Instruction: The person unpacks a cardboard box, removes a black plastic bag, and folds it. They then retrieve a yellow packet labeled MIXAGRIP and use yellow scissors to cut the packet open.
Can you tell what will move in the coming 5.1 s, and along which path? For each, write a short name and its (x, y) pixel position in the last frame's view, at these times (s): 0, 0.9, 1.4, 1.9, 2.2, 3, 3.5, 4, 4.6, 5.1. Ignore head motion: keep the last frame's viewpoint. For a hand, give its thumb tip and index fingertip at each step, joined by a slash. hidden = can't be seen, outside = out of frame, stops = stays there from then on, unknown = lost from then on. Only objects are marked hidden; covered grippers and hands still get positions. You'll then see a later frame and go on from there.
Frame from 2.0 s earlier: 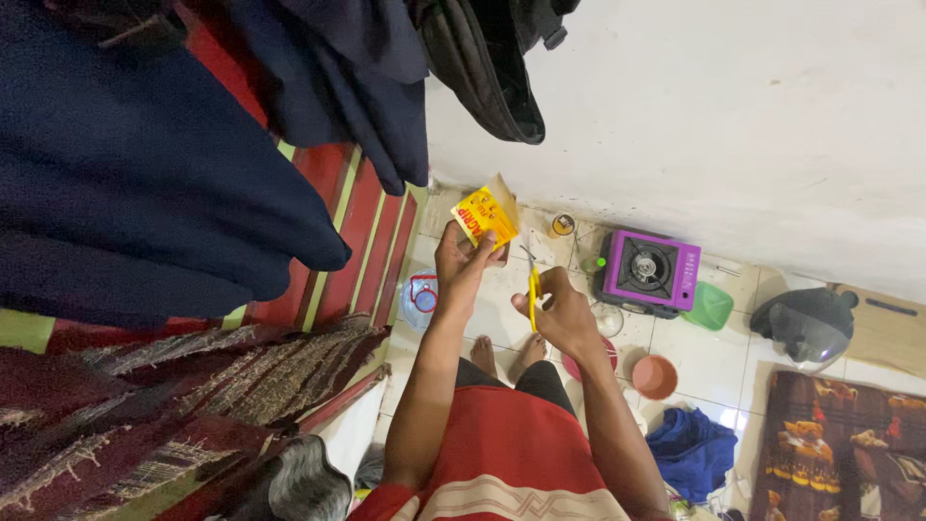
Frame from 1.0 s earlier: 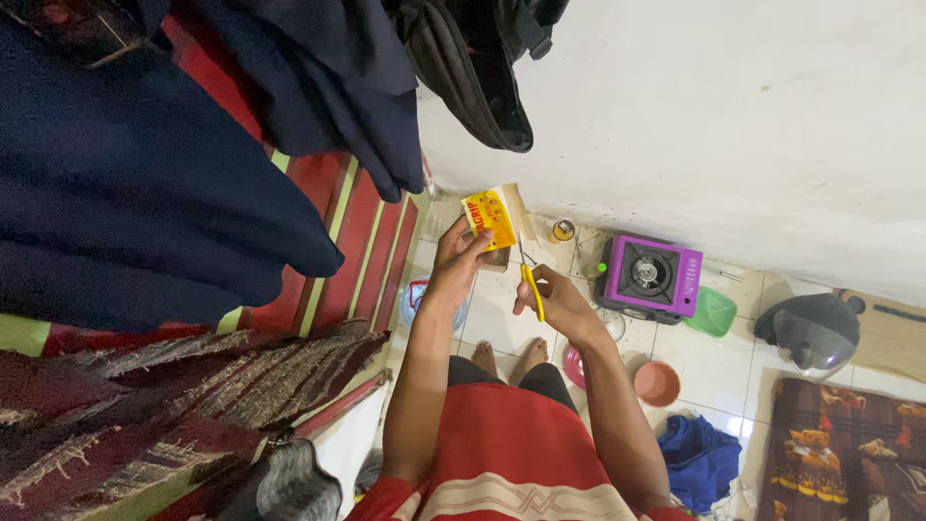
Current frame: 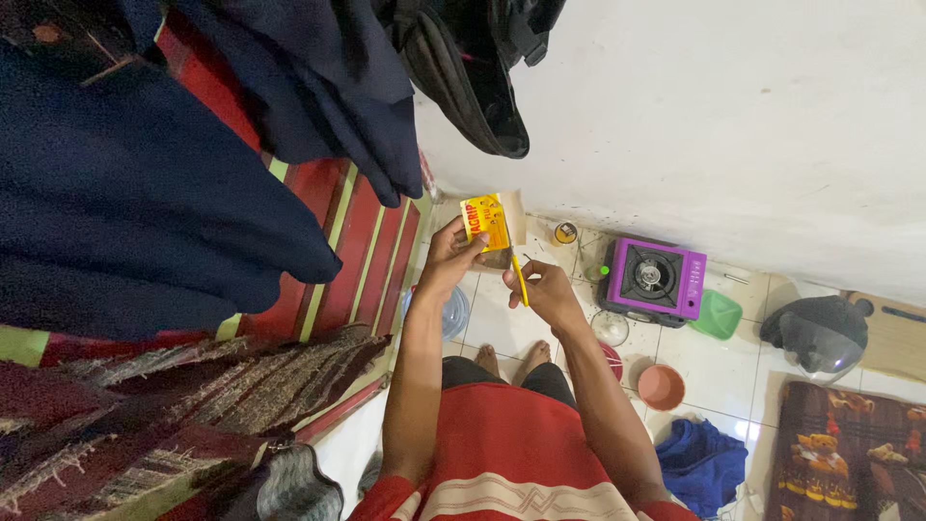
yellow MIXAGRIP packet: (485, 223) (487, 225) (481, 225) (502, 238) (514, 240) (512, 240) (517, 237) (506, 221) (495, 210) (502, 219)
yellow-handled scissors: (518, 266) (516, 249) (555, 249) (538, 240) (547, 231) (561, 237) (562, 235) (565, 246) (525, 301) (523, 294)
left hand: (486, 234)/(488, 222) (488, 237)/(488, 225) (477, 237)/(478, 219) (494, 251)/(492, 218) (520, 289)/(476, 217) (490, 242)/(485, 248) (497, 252)/(491, 229) (491, 248)/(486, 206) (486, 242)/(477, 202) (490, 249)/(484, 207)
right hand: (503, 272)/(515, 287) (505, 251)/(510, 267) (526, 248)/(539, 242) (522, 246)/(540, 241) (530, 235)/(547, 238) (528, 246)/(543, 238) (533, 259)/(540, 234) (537, 259)/(548, 252) (511, 317)/(526, 314) (508, 309)/(524, 310)

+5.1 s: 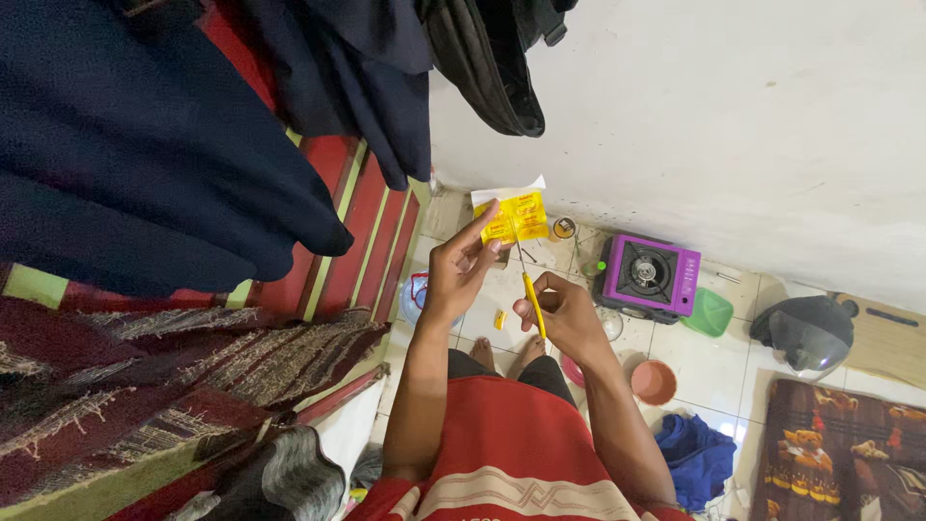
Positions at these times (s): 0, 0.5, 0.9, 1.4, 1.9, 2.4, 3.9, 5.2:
yellow MIXAGRIP packet: (512, 214) (507, 214) (480, 218) (498, 247) (508, 252) (503, 252) (506, 210) (510, 215)
yellow-handled scissors: (530, 289) (531, 290) (519, 324) (554, 322) (547, 316) (547, 320) (563, 244) (570, 206)
left hand: (499, 243)/(494, 201) (496, 244)/(492, 202) (489, 234)/(472, 209) (505, 271)/(501, 227) (512, 281)/(514, 236) (507, 278)/(508, 233) (516, 249)/(495, 194) (501, 229)/(491, 213)
right hand: (515, 304)/(530, 306) (514, 304)/(537, 310) (514, 351)/(522, 339) (547, 349)/(559, 340) (556, 350)/(546, 337) (546, 347)/(553, 338) (531, 255)/(550, 245) (536, 219)/(563, 204)

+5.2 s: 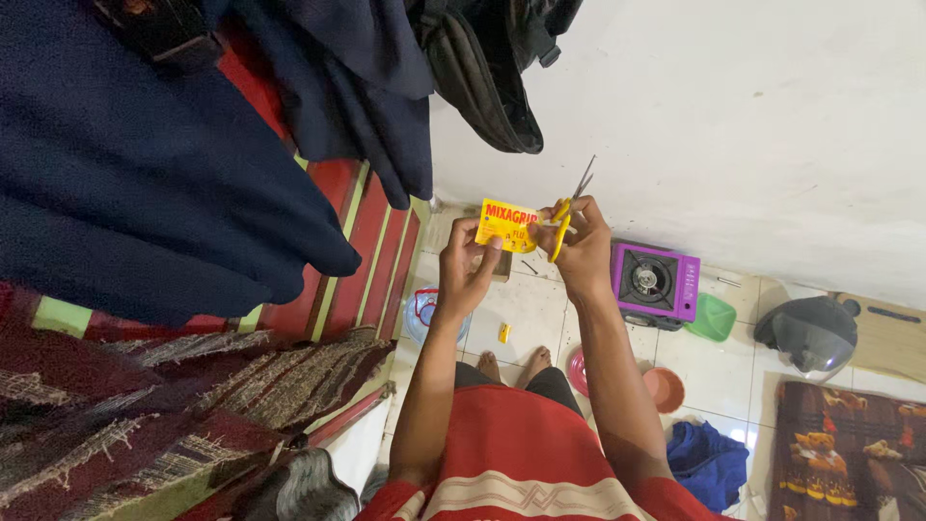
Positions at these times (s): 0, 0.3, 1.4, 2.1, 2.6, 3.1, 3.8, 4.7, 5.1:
yellow MIXAGRIP packet: (506, 226) (514, 229) (511, 267) (491, 245) (485, 242) (472, 253) (469, 221) (491, 235) (601, 278)
yellow-handled scissors: (566, 214) (571, 217) (567, 249) (520, 277) (518, 273) (513, 283) (523, 271) (548, 289) (691, 306)
left hand: (498, 240)/(488, 224) (496, 241)/(466, 223) (525, 266)/(524, 255) (504, 234)/(504, 234) (501, 233)/(501, 232) (490, 255)/(489, 252) (485, 230)/(474, 211) (505, 243)/(499, 223) (601, 308)/(598, 282)
right hand: (532, 228)/(558, 212) (539, 232)/(563, 216) (545, 260)/(561, 241) (505, 294)/(513, 289) (507, 286)/(515, 296) (505, 295)/(515, 308) (522, 281)/(513, 290) (519, 310)/(544, 276) (648, 300)/(668, 289)

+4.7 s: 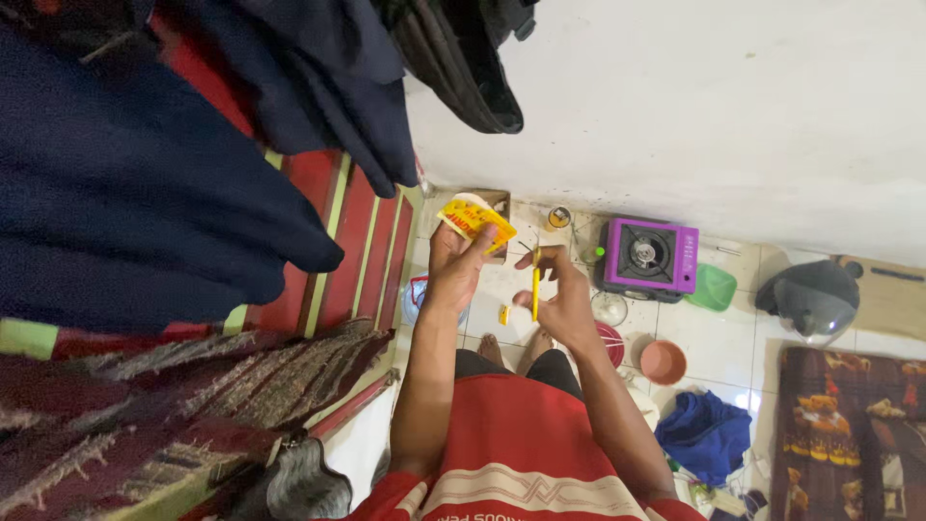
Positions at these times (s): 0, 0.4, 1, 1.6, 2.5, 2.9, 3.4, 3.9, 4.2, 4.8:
yellow MIXAGRIP packet: (476, 221) (593, 262) (788, 405) outside outside outside outside outside outside outside
yellow-handled scissors: (535, 275) (680, 289) (823, 484) outside outside outside outside outside outside outside
left hand: (491, 229)/(484, 208) (590, 293)/(587, 267) (701, 396)/(769, 367) outside outside outside outside outside outside outside
right hand: (506, 297)/(532, 262) (637, 284)/(657, 272) (791, 436)/(826, 460) outside outside outside outside outside outside outside

